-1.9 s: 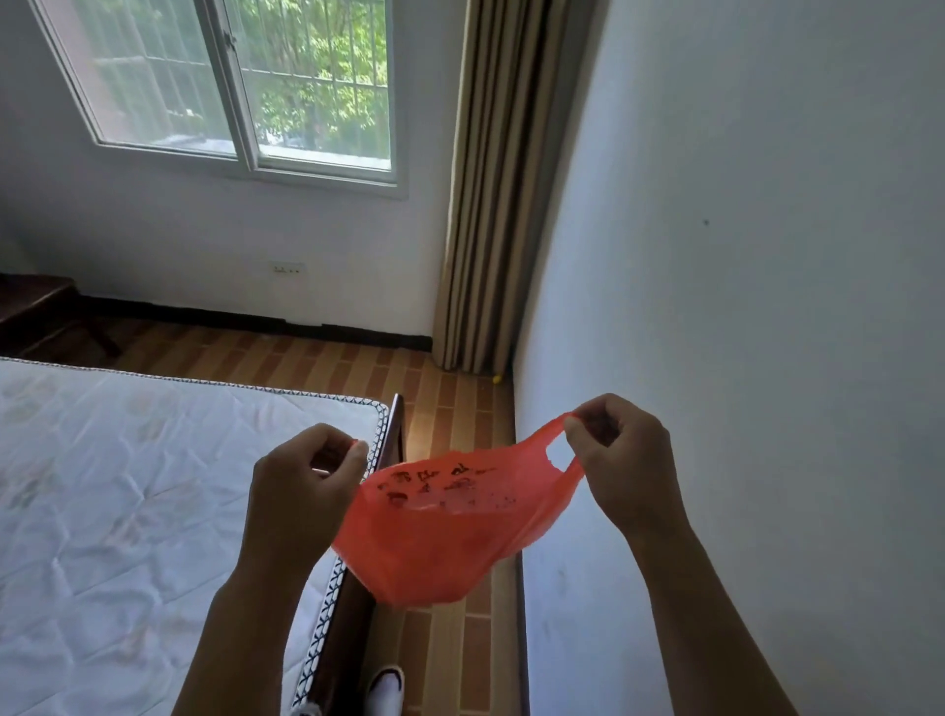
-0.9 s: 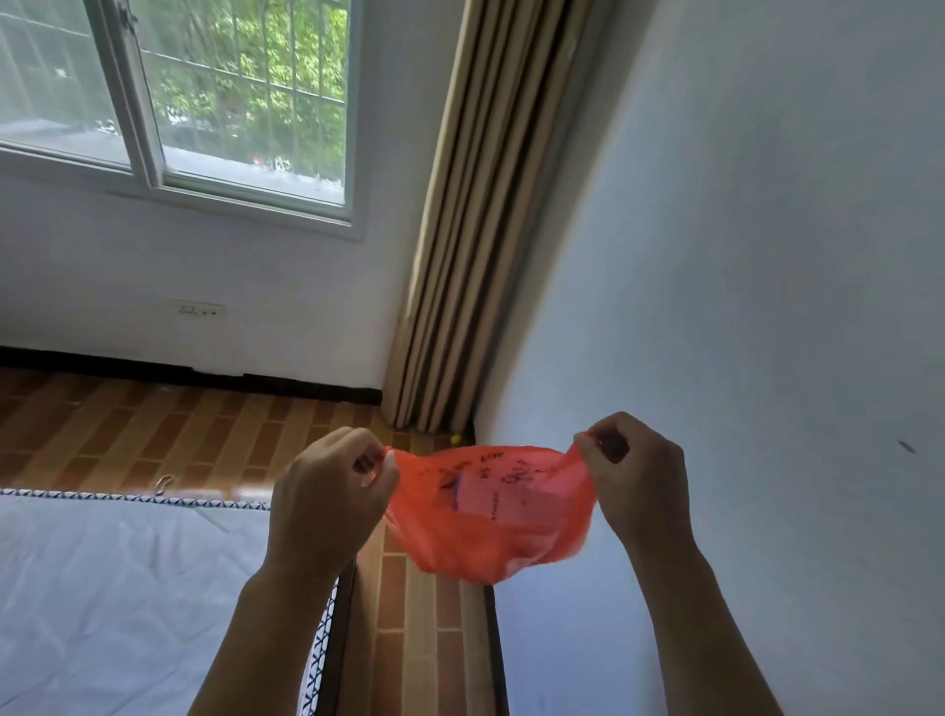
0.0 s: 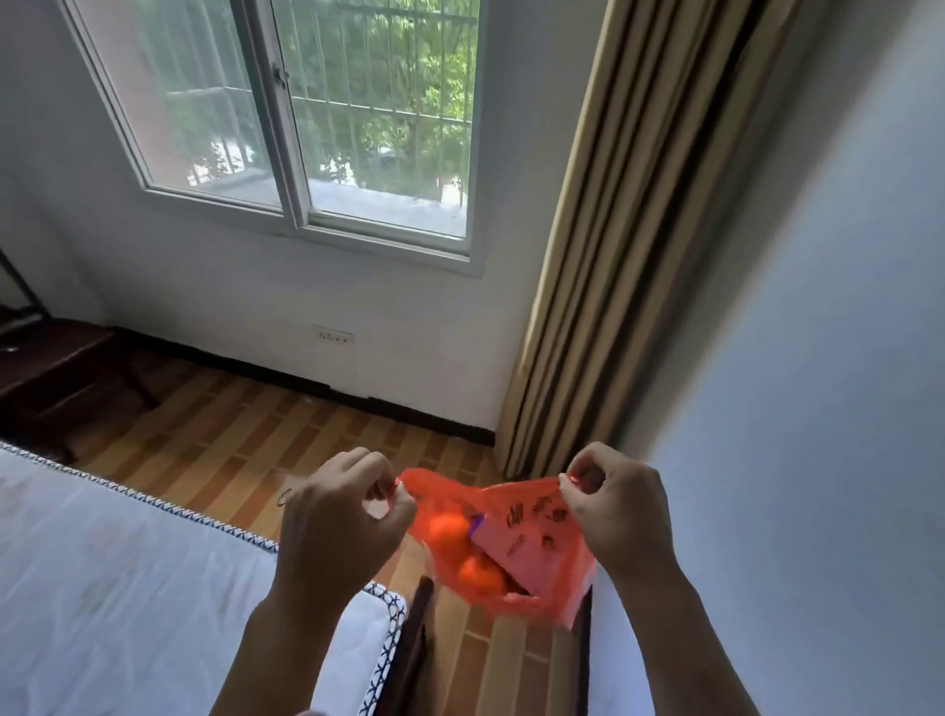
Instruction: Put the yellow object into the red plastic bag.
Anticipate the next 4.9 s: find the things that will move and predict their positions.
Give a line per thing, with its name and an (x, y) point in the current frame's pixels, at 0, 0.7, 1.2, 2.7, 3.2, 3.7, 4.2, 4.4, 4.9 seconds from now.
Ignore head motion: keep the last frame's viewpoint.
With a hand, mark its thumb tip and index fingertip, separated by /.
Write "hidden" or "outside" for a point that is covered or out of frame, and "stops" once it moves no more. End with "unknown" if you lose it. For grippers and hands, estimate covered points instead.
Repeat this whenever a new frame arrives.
red plastic bag with groceries: (499, 549) (519, 411) (558, 350) (528, 497) (522, 515) (520, 530) (521, 539) stops
left hand: (395, 489)/(386, 500) (485, 333)/(475, 339) (520, 323)/(512, 328) (515, 476)/(510, 480) (508, 494)/(504, 496) (516, 523)/(520, 512) (506, 546)/(509, 521) (506, 548)/(511, 524) (524, 538)/(524, 516)
right hand: (560, 476)/(573, 483) (599, 344)/(603, 340) (610, 339)/(618, 334) (559, 485)/(561, 484) (546, 498)/(544, 494) (523, 531)/(521, 518) (542, 542)/(543, 518) (550, 536)/(553, 513) (554, 505)/(560, 497)

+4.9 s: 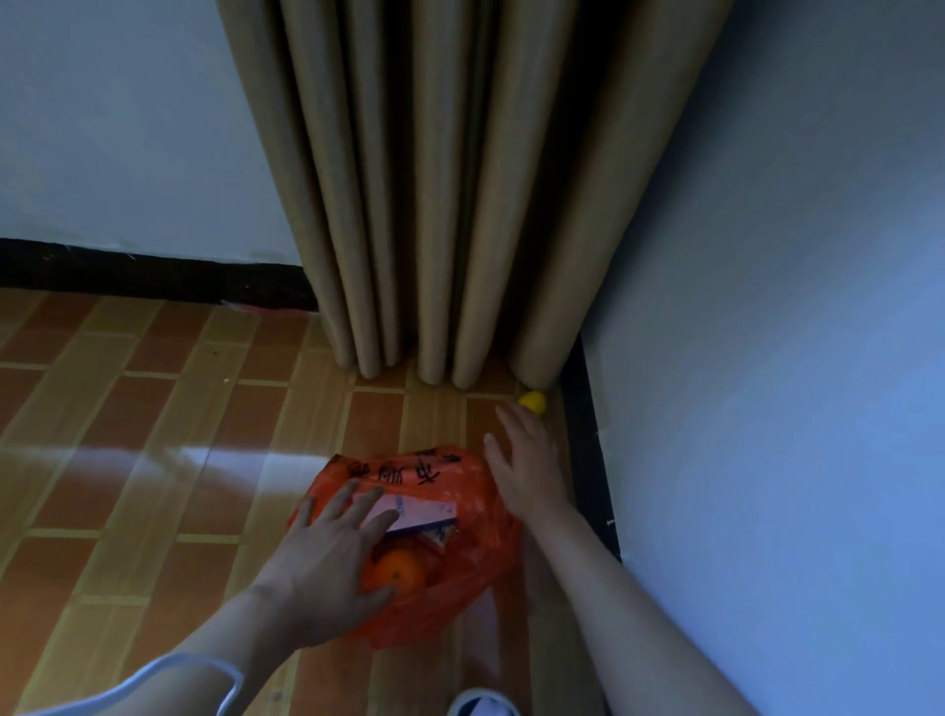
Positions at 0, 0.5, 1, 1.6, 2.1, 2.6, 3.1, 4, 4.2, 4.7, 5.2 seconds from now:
red plastic bag with groceries: (425, 543) (425, 543) (425, 543) (425, 543) (405, 541) (395, 544) (396, 513) (386, 524) (386, 513) (350, 373) hidden
yellow lemon: (533, 403) (521, 417) (494, 424) (435, 546) (456, 565) (450, 569) (407, 573) hidden hidden (442, 375) hidden
left hand: (404, 580)/(401, 494) (391, 571)/(381, 484) (375, 575)/(370, 489) (341, 555)/(341, 520) (299, 556)/(291, 511) (293, 514)/(279, 530) (297, 408)/(280, 421) (282, 393)/(259, 426) (284, 368)/(262, 403) outside unknown
right hand: (489, 434)/(499, 403) (522, 420)/(516, 395) (504, 447)/(483, 410) (444, 564)/(426, 509) (487, 517)/(490, 499) (478, 514)/(471, 525) (505, 423)/(495, 447) (485, 422)/(476, 437) (478, 403)/(473, 418) outside unknown

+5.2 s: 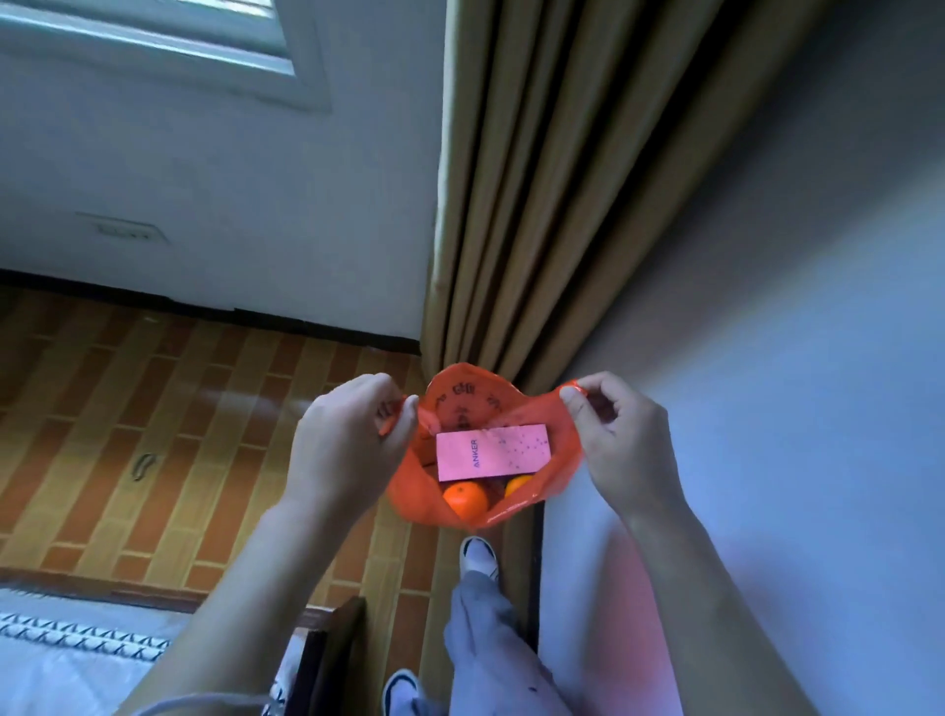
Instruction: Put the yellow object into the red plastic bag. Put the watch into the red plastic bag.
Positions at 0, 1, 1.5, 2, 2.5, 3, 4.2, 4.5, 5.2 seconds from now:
red plastic bag with groceries: (480, 455) (477, 386) (277, 215) outside outside outside outside outside outside
yellow lemon: (518, 486) (450, 352) (388, 232) (50, 127) outside hidden outside hidden hidden
left hand: (411, 401)/(388, 417) (285, 217)/(265, 263) (28, 170)/(42, 232) outside outside outside outside outside outside
right hand: (569, 388)/(569, 399) (569, 131)/(580, 169) (338, 77)/(354, 111) outside outside outside outside outside (13, 397)/(12, 395)

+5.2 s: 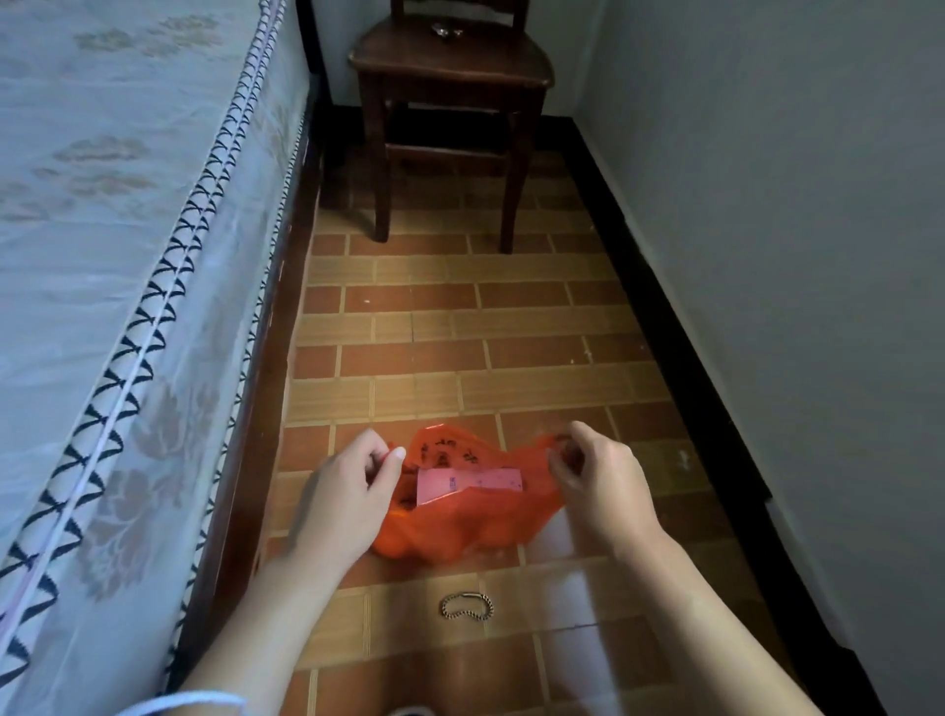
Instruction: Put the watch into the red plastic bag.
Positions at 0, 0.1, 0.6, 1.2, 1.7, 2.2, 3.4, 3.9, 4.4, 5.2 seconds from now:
red plastic bag with groceries: (465, 502) (459, 507) (428, 515) (459, 532) (462, 536) (459, 536) (471, 530) (471, 530) (471, 530) (455, 534)
beaded bracelet: (465, 607) (465, 607) (465, 607) (465, 607) (465, 607) (465, 607) (479, 637) (485, 587) (468, 536) (463, 538)
left hand: (400, 447)/(380, 473) (393, 461)/(372, 482) (361, 474)/(396, 448) (455, 537)/(448, 475) (455, 562)/(437, 490) (435, 551)/(444, 503) (448, 702)/(461, 677) (478, 605)/(477, 603) (448, 560)/(452, 550) (404, 530)/(383, 493)
right hand: (552, 451)/(555, 446) (540, 461)/(541, 437) (451, 480)/(447, 440) (461, 535)/(474, 466) (494, 571)/(493, 488) (508, 537)/(495, 484) (513, 675)/(505, 647) (502, 592)/(503, 583) (487, 534)/(486, 528) (521, 493)/(508, 470)

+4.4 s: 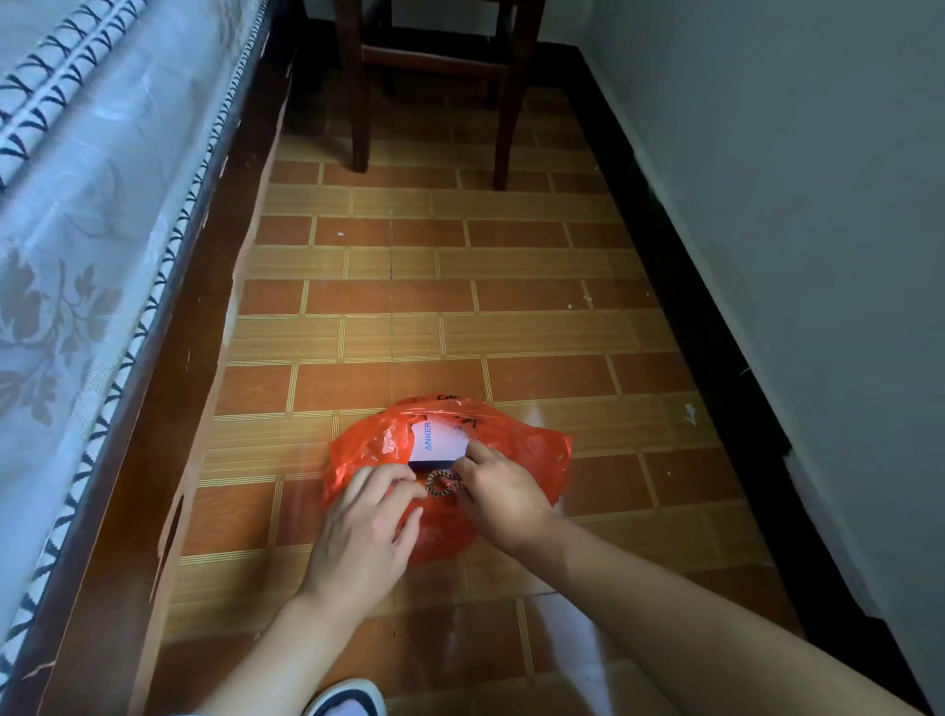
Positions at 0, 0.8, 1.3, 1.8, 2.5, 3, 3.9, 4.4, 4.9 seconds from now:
red plastic bag with groceries: (443, 465) (422, 473) (415, 466) (414, 434) (464, 426) hidden hidden hidden hidden
yellow lemon: (470, 489) (470, 489) (477, 478) hidden hidden (722, 342) hidden hidden hidden
left hand: (416, 509)/(421, 497) (362, 472)/(339, 427) (319, 459)/(303, 469) (292, 371)/(293, 379) (371, 361)/(359, 390) unknown
right hand: (465, 483)/(465, 477) (506, 434)/(492, 408) (532, 397)/(520, 406) (546, 320)/(542, 327) (569, 356)/(560, 342) outside unknown

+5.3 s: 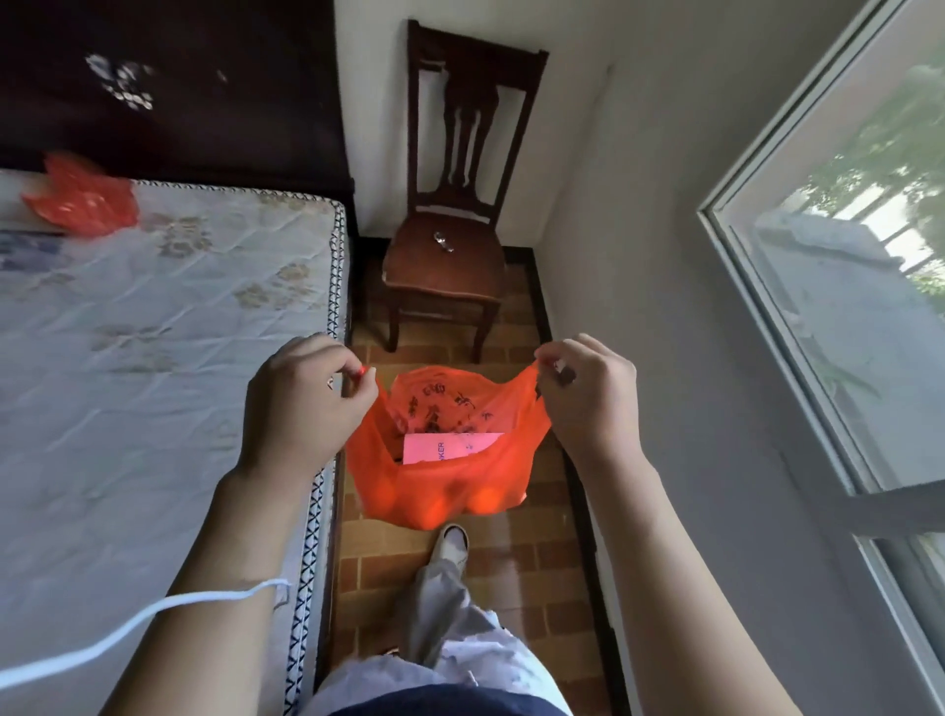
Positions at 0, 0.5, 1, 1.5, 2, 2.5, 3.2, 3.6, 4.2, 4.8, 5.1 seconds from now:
red plastic bag with groceries: (446, 450) (485, 274) (478, 223) (480, 194) (467, 236) (438, 307) (427, 330) (424, 343) (430, 359) stops
left hand: (361, 373)/(352, 385) (429, 243)/(424, 249) (424, 197)/(418, 200) (446, 189)/(440, 188) (432, 234)/(428, 234) (415, 298)/(410, 301) (411, 321)/(402, 322) (409, 325)/(401, 326) (421, 346)/(430, 342) (420, 375)/(407, 347) (420, 356)/(409, 345)
right hand: (555, 370)/(539, 361) (551, 242)/(540, 231) (540, 198)/(530, 188) (522, 176)/(514, 169) (509, 236)/(504, 229) (473, 305)/(467, 299) (453, 320)/(449, 318) (448, 328)/(444, 325) (443, 347)/(438, 335) (441, 375)/(444, 357) (449, 354)/(450, 352)

